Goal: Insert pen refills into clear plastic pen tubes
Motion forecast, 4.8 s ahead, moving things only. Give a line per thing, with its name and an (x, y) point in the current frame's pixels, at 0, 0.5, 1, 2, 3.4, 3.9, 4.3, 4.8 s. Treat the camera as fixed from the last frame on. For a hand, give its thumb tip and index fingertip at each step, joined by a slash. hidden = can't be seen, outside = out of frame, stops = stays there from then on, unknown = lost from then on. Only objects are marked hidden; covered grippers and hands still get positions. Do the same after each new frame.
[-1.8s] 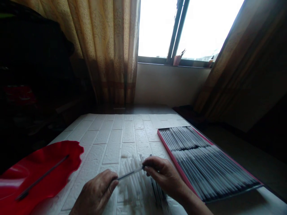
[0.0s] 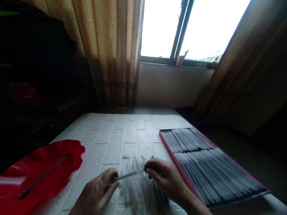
small black pen tip: (146, 169) (146, 169) (146, 171) (146, 172) (146, 173) (146, 173) (147, 173) (162, 161)
right hand: (147, 170)/(145, 170) (146, 169)/(143, 167) (146, 172)/(145, 173) (146, 170)/(147, 180) (147, 170)/(147, 182) (148, 176)/(145, 176) (147, 174)/(145, 176) (163, 160)/(161, 164)

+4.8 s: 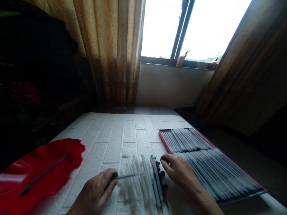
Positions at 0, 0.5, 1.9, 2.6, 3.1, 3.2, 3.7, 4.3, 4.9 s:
clear plastic pen tube: (127, 176) (127, 176) (126, 171) (114, 173) (124, 170) (127, 179) (131, 187) (114, 163) (118, 176)
left hand: (115, 182)/(117, 177) (115, 181)/(117, 177) (115, 179)/(117, 175) (114, 183)/(121, 179) (112, 175)/(111, 155) (118, 184)/(121, 169) (120, 192)/(120, 193) (111, 173)/(113, 176) (111, 176)/(112, 179)
right hand: (162, 160)/(160, 163) (165, 164)/(163, 169) (155, 154)/(154, 159) (129, 197)/(125, 189) (142, 179)/(142, 186) (142, 182)/(143, 188) (146, 185)/(152, 196) (163, 160)/(165, 169) (166, 158)/(166, 164)

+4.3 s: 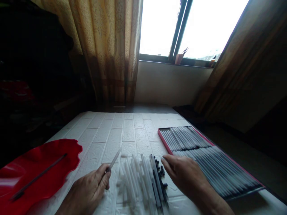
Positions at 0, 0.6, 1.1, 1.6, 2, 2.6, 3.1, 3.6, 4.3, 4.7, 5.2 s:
clear plastic pen tube: (112, 164) (117, 177) hidden hidden hidden hidden hidden hidden hidden hidden hidden
clear pen with black ends: hidden hidden hidden hidden hidden hidden hidden hidden (156, 151) (120, 175) (131, 180)
left hand: (109, 174)/(112, 176) (110, 177)/(110, 180) outside/(134, 181) outside/(144, 180) (155, 211)/(165, 188) outside/(164, 179) outside (146, 214)/outside outside/(152, 212) (124, 180)/(128, 167) unknown
right hand: (163, 159)/(165, 169) (166, 157)/(166, 163) (170, 147)/(168, 150) (181, 146)/(175, 147) (192, 144)/(184, 143) (207, 138)/(201, 135) (187, 152)/(184, 152) (177, 154)/(174, 152) (168, 134)/(166, 130) (142, 168)/(144, 165) (142, 165)/(140, 168)

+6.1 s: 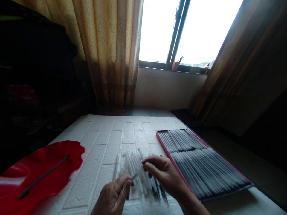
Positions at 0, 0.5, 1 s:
left hand: (131, 182)/(130, 196) (130, 182)/(131, 188) (131, 183)/(132, 183)

